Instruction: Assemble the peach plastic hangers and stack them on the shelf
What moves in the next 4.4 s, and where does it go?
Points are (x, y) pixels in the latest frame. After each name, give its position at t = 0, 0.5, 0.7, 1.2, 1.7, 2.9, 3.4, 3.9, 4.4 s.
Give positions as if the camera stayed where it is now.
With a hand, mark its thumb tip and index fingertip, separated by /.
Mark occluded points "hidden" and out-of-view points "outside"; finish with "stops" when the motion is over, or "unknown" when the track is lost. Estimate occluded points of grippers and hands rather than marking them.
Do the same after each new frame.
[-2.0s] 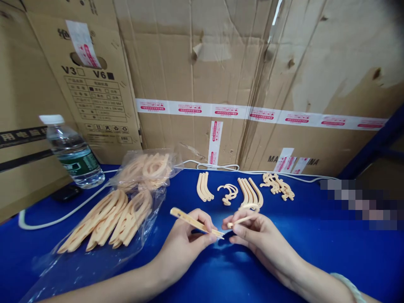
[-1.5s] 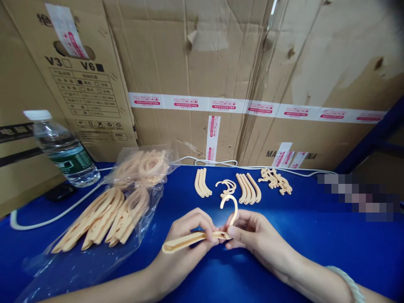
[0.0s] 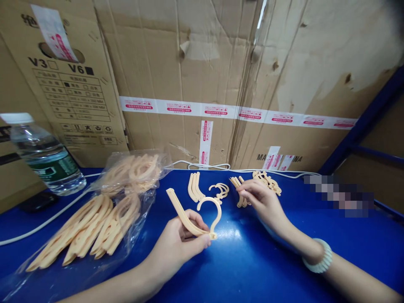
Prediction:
peach hanger arm: (184, 218) (183, 219) (182, 218) (187, 221) (189, 226) (178, 207) (199, 245) (201, 225) (200, 224)
peach hanger hook: (212, 208) (211, 210) (209, 211) (207, 219) (210, 232) (212, 190) (224, 218) (219, 202) (219, 202)
peach hanger arm: (239, 192) (239, 186) (244, 191) (232, 212) (233, 217) (236, 218) (247, 242) (245, 219) (245, 219)
left hand: (214, 238)/(203, 230) (215, 240)/(198, 227) (214, 237)/(194, 224) (216, 249)/(197, 227) (217, 251)/(204, 238) (192, 206)/(183, 200) (193, 243)/(188, 242) (194, 228)/(193, 229) (194, 227)/(195, 224)
right hand: (240, 191)/(236, 193) (242, 199)/(245, 180) (232, 212)/(231, 200) (221, 238)/(218, 231) (222, 242)/(220, 234) (245, 222)/(243, 219) (264, 237)/(262, 242) (304, 169)/(293, 169) (319, 179)/(310, 175)

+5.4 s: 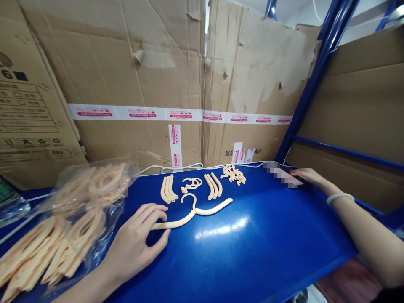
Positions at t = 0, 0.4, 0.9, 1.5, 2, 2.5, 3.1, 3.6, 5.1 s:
peach hanger arm: (163, 190) (163, 190) (163, 190) (163, 190) (163, 190) (164, 189) (161, 183) (182, 207) (156, 247)
peach hanger hook: hidden hidden hidden hidden (190, 184) (189, 181) (201, 173) (200, 204) (191, 210)
left hand: (167, 228)/(167, 224) (168, 228)/(167, 225) (167, 227)/(167, 225) (165, 224)/(165, 223) (156, 206)/(167, 201) (155, 202)/(166, 202) (156, 197)/(171, 196) (183, 225)/(187, 232) (185, 241)/(171, 252)
right hand: (290, 169)/(290, 168) (292, 177)/(286, 175) (295, 181)/(286, 177) (291, 173)/(288, 174) (243, 167)/(238, 167) (187, 184)/(188, 182) (202, 171)/(202, 177) (205, 195)/(198, 196) (185, 233)/(192, 234)

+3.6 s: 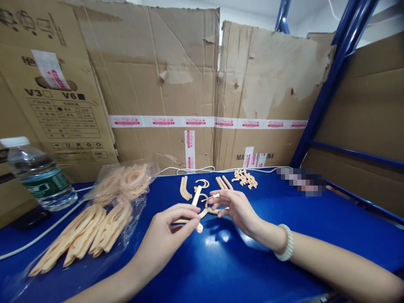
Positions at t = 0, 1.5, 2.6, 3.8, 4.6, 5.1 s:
peach hanger arm: (196, 202) (175, 234) (175, 231) (173, 219) stops
peach hanger hook: (213, 200) (205, 205) (207, 205) (209, 204) (195, 206) (188, 208)
left hand: (197, 218)/(200, 225) (199, 232)/(187, 240) (198, 231)/(188, 241) (198, 226)/(188, 224) (199, 229)/(188, 227) (196, 227)/(185, 222)
right hand: (217, 193)/(210, 194) (199, 224)/(205, 227) (201, 226)/(205, 228) (199, 224)/(204, 225) (222, 196)/(216, 194) (223, 180)/(221, 183)

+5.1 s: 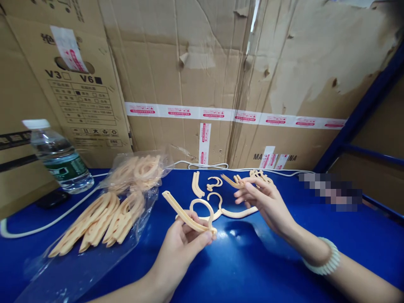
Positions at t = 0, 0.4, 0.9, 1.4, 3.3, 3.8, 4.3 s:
peach hanger arm: (186, 217) (187, 218) (193, 220) (190, 219) (211, 226) (206, 229) (206, 229)
peach hanger hook: (204, 209) (198, 217) (206, 226) (212, 213) (216, 201) stops
peach hanger arm: (236, 185) (230, 194) (231, 209) (229, 211) (246, 223) stops
left hand: (213, 231)/(200, 223) (217, 233)/(204, 225) (220, 239)/(209, 231) (216, 238)/(207, 232) (205, 235)/(216, 219) stops
right hand: (244, 182)/(240, 184) (227, 216)/(224, 207) (221, 236)/(220, 232) (215, 246)/(220, 237) (309, 174)/(308, 171) (332, 183)/(333, 184) (329, 181)/(326, 182)

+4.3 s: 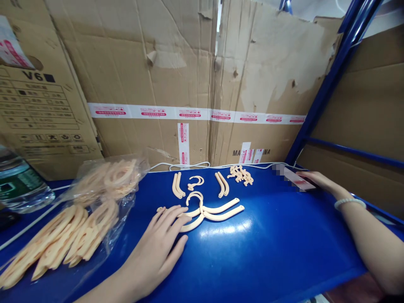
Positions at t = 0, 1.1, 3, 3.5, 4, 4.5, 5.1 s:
peach hanger arm: (174, 186) (174, 186) (175, 187) (167, 177) (191, 205) (176, 214) (166, 229)
peach hanger hook: (197, 178) (197, 178) (192, 182) (203, 167) (213, 188) (206, 199) (207, 205)
left hand: (183, 235)/(194, 220) (181, 229)/(189, 216) (180, 197)/(183, 189) (181, 191)/(182, 184) (194, 220)/(195, 218) (192, 229)/(184, 215) (188, 230)/(181, 233)
right hand: (296, 170)/(295, 171) (303, 161)/(301, 160) (190, 183)/(189, 178) (203, 166)/(204, 167) (211, 189)/(210, 187) (205, 219)/(212, 205) (202, 225)/(201, 225)

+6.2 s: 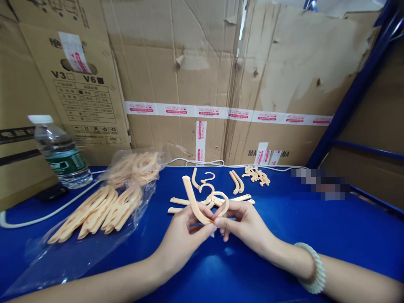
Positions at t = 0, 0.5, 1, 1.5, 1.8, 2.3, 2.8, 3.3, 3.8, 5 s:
peach hanger arm: (179, 210) (179, 210) (179, 210) (179, 210) (179, 210) (179, 210) (179, 210) (179, 210) (179, 210) (192, 199)
peach hanger arm: (243, 204) (243, 204) (243, 204) (243, 204) (243, 204) (243, 204) (243, 204) (243, 204) (243, 204) (233, 200)
peach hanger arm: (194, 205) (187, 200) (186, 201) (185, 202) (185, 202) (191, 203) (186, 204) (181, 196) (203, 217) (196, 207)
peach hanger hook: (221, 200) (212, 193) (211, 193) (208, 195) (204, 202) (211, 211) (215, 199) (211, 176) (209, 193) (210, 189)
peach hanger arm: (236, 183) (235, 180) (238, 185) (235, 172) (234, 191) (234, 198) (237, 201) (233, 201) (234, 216) (233, 207)
left hand: (218, 222)/(211, 216) (214, 215)/(205, 211) (213, 215)/(204, 210) (212, 216)/(204, 210) (213, 217)/(205, 214) (216, 224)/(209, 216) (213, 220)/(202, 215) (188, 186)/(178, 187) (200, 222)/(207, 222) (205, 231)/(210, 209)
right hand: (212, 224)/(213, 222) (237, 190)/(231, 191) (239, 180)/(234, 180) (231, 193)/(232, 184) (221, 212)/(220, 206) (217, 228)/(220, 218) (212, 230)/(220, 221) (241, 201)/(241, 201) (246, 215)/(245, 214) (243, 205)/(235, 196)

